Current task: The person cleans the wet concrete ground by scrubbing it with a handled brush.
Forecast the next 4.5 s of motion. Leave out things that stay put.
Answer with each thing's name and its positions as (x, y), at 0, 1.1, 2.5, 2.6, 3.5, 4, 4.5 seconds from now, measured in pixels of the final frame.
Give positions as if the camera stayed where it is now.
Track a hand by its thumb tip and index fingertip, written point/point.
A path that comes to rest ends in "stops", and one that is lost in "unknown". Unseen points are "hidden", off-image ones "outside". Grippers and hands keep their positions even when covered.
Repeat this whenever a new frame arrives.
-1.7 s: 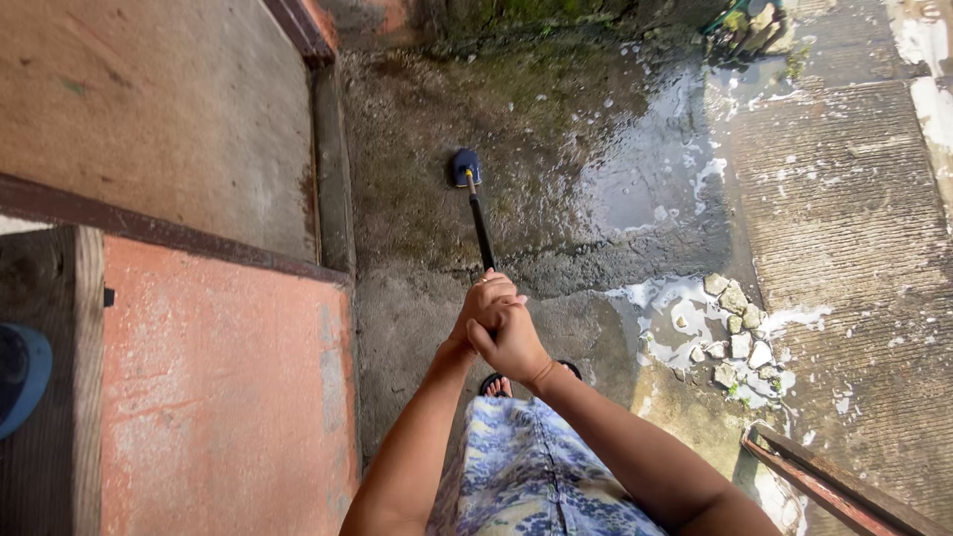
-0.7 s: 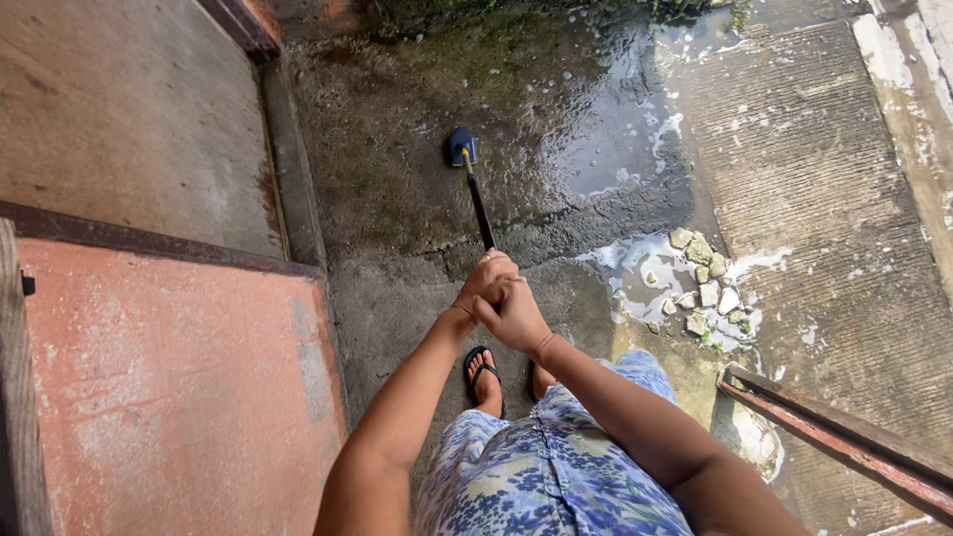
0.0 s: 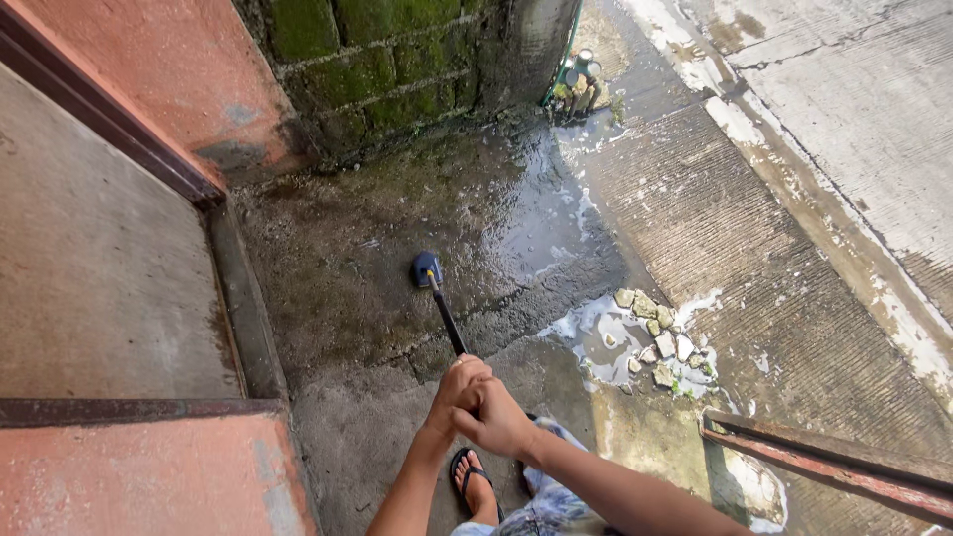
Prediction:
long-handled blue scrub brush: (441, 302) (462, 274) (496, 285) (495, 272) (492, 267) (491, 256) (523, 254)
left hand: (489, 379)/(476, 385) (502, 357)/(494, 366) (526, 387)/(508, 389) (524, 369)/(508, 370) (524, 341)/(503, 344) (514, 353)/(503, 351) (536, 346)/(530, 349)
right hand: (461, 414)/(473, 422) (466, 379)/(476, 392) (483, 408)/(499, 423) (481, 391)/(492, 404) (482, 362)/(495, 377) (470, 371)/(483, 386) (503, 355)/(512, 374)

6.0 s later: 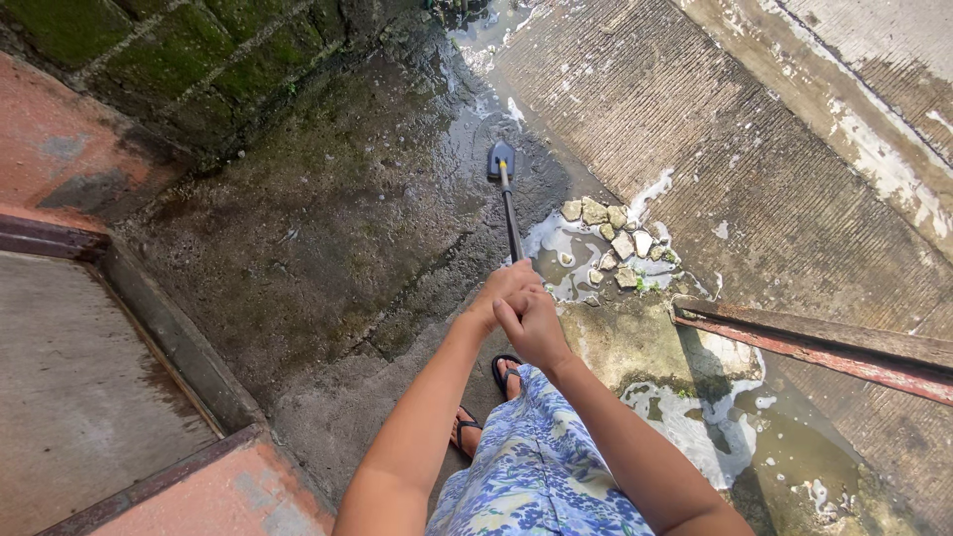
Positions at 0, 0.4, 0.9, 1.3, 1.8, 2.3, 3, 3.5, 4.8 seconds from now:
long-handled blue scrub brush: (508, 198) (509, 193) (453, 204) (432, 222) (398, 239) (379, 251) (335, 151) (322, 129) (277, 122)
left hand: (533, 291)/(528, 296) (541, 293)/(534, 296) (511, 278)/(507, 283) (495, 294)/(497, 296) (464, 301)/(467, 306) (460, 300)/(460, 304) (420, 200)/(417, 209) (398, 179)/(401, 190) (363, 180)/(362, 195)
right hand: (498, 307)/(511, 327) (504, 314)/(517, 329) (479, 320)/(497, 329) (470, 335)/(490, 339) (444, 353)/(466, 354) (433, 326)/(461, 337) (386, 217)/(405, 229) (364, 198)/(389, 207) (324, 202)/(348, 211)

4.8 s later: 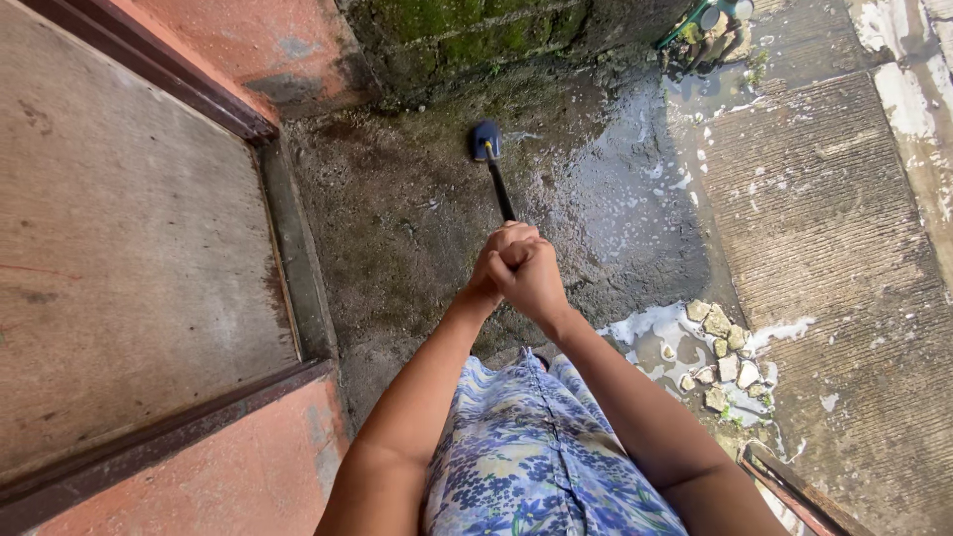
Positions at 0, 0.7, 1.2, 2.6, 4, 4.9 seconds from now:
long-handled blue scrub brush: (493, 167) (485, 195) (503, 178) (517, 162) (536, 151) (490, 143)
left hand: (534, 250)/(525, 262) (512, 273)/(508, 279) (521, 276)/(514, 278) (554, 256)/(544, 267) (562, 256)/(556, 262) (542, 222)/(535, 235)
right hand: (496, 262)/(514, 282) (461, 290)/(486, 310) (476, 279)/(489, 302) (509, 259)/(521, 285) (521, 259)/(532, 282) (500, 232)/(520, 256)

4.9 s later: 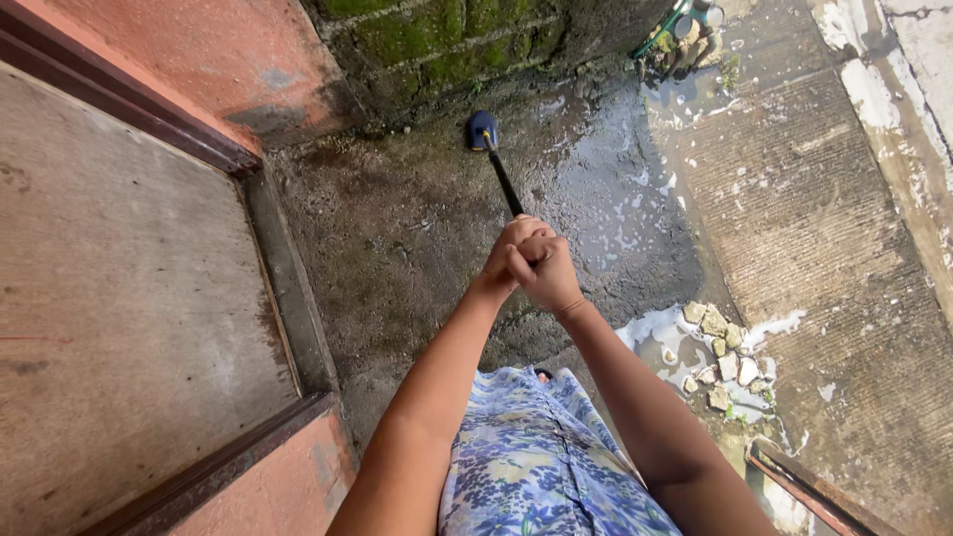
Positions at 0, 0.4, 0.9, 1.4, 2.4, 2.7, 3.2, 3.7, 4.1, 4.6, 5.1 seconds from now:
long-handled blue scrub brush: (496, 159) (481, 159) (470, 162) (463, 168) (430, 179) (413, 169) (399, 179) (392, 193) (376, 192) (364, 203) (357, 208)
left hand: (549, 235)/(542, 249) (528, 248)/(519, 258) (520, 241)/(512, 250) (517, 259)/(507, 267) (496, 263)/(495, 269) (483, 256)/(474, 263) (469, 256)/(458, 261) (465, 273)/(459, 281) (451, 273)/(441, 280) (443, 273)/(437, 282) (434, 283)/(426, 293)
right hand: (510, 249)/(530, 271) (479, 260)/(499, 279) (477, 249)/(495, 272) (481, 262)/(501, 285) (460, 279)/(480, 297) (435, 274)/(456, 290) (426, 282)/(445, 296) (423, 295)/(441, 308) (406, 300)/(428, 311) (413, 295)/(433, 316) (393, 320)/(418, 330)

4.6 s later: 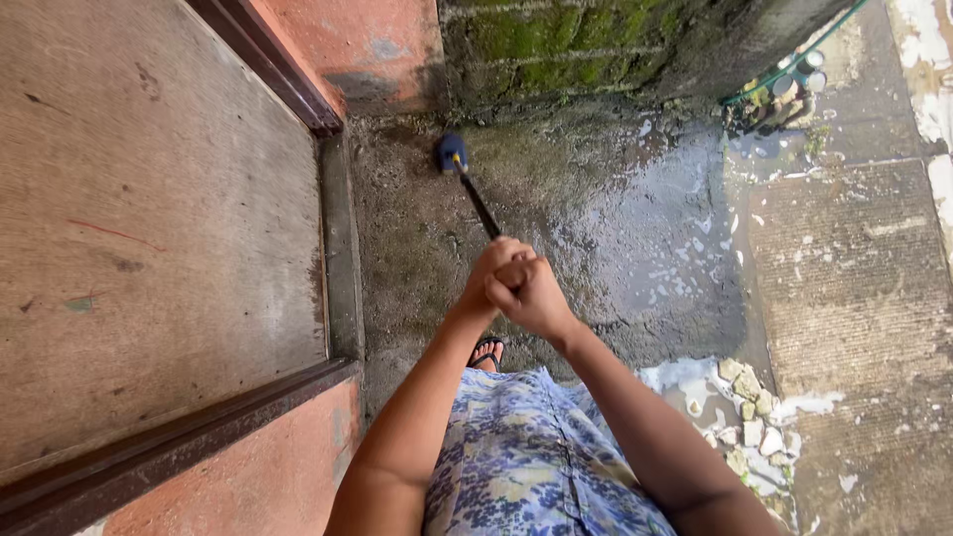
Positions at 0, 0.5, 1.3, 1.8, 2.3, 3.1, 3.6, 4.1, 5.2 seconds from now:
long-handled blue scrub brush: (468, 183) (459, 187) (446, 178) (452, 191) (433, 193) (405, 169) (432, 174) (459, 177) (511, 205)
left hand: (527, 265)/(518, 274) (514, 274)/(503, 282) (505, 267)/(495, 270) (513, 276)/(504, 283) (504, 278)/(494, 287) (478, 248)/(469, 257) (486, 275)/(476, 282) (521, 275)/(506, 267) (550, 288)/(542, 297)
right hand: (497, 280)/(513, 304) (476, 301)/(498, 315) (466, 286)/(482, 295) (480, 302)/(497, 320) (472, 310)/(492, 326) (444, 275)/(462, 285) (445, 300)/(460, 313) (462, 295)/(474, 301) (509, 310)/(527, 320)

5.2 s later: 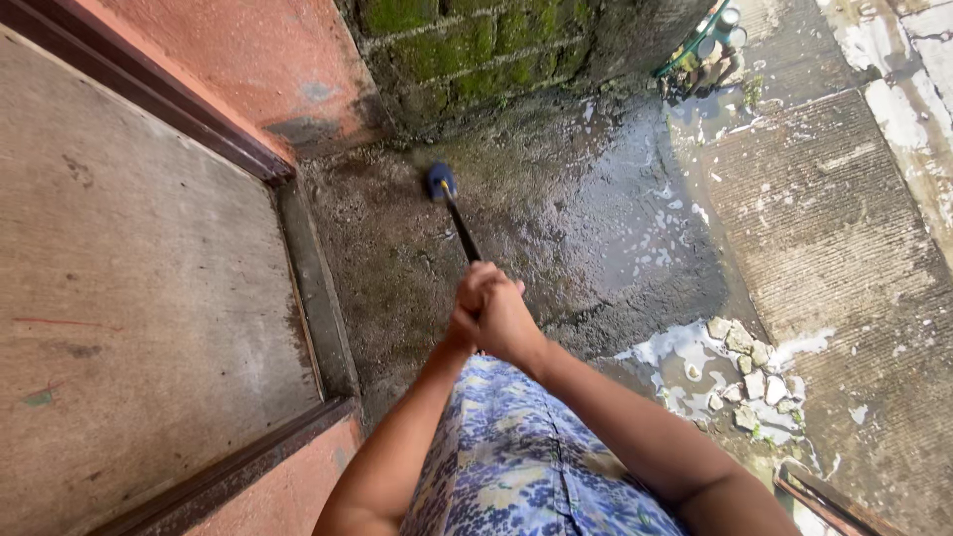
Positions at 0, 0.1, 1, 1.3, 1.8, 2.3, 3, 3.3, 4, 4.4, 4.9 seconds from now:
long-handled blue scrub brush: (453, 210) (466, 210) (494, 186) (492, 157) (507, 143) (506, 149) (495, 135) (503, 131) (522, 130) (535, 116) (551, 119)
left hand: (510, 284)/(503, 294) (512, 281)/(503, 289) (541, 270)/(533, 275) (523, 248)/(531, 246) (538, 218)/(536, 221) (530, 258)/(518, 265) (514, 209)/(520, 212) (524, 227)/(529, 227) (539, 230)/(531, 239) (550, 217)/(539, 214) (551, 234)/(556, 229)
right hand: (464, 312)/(483, 319) (472, 325)/(488, 334) (507, 285)/(519, 300) (488, 265)/(499, 276) (500, 210)/(503, 225) (480, 278)/(499, 294) (475, 225)/(489, 242) (481, 220)/(500, 241) (502, 239)/(513, 262) (519, 210)/(522, 225) (523, 222)/(531, 242)

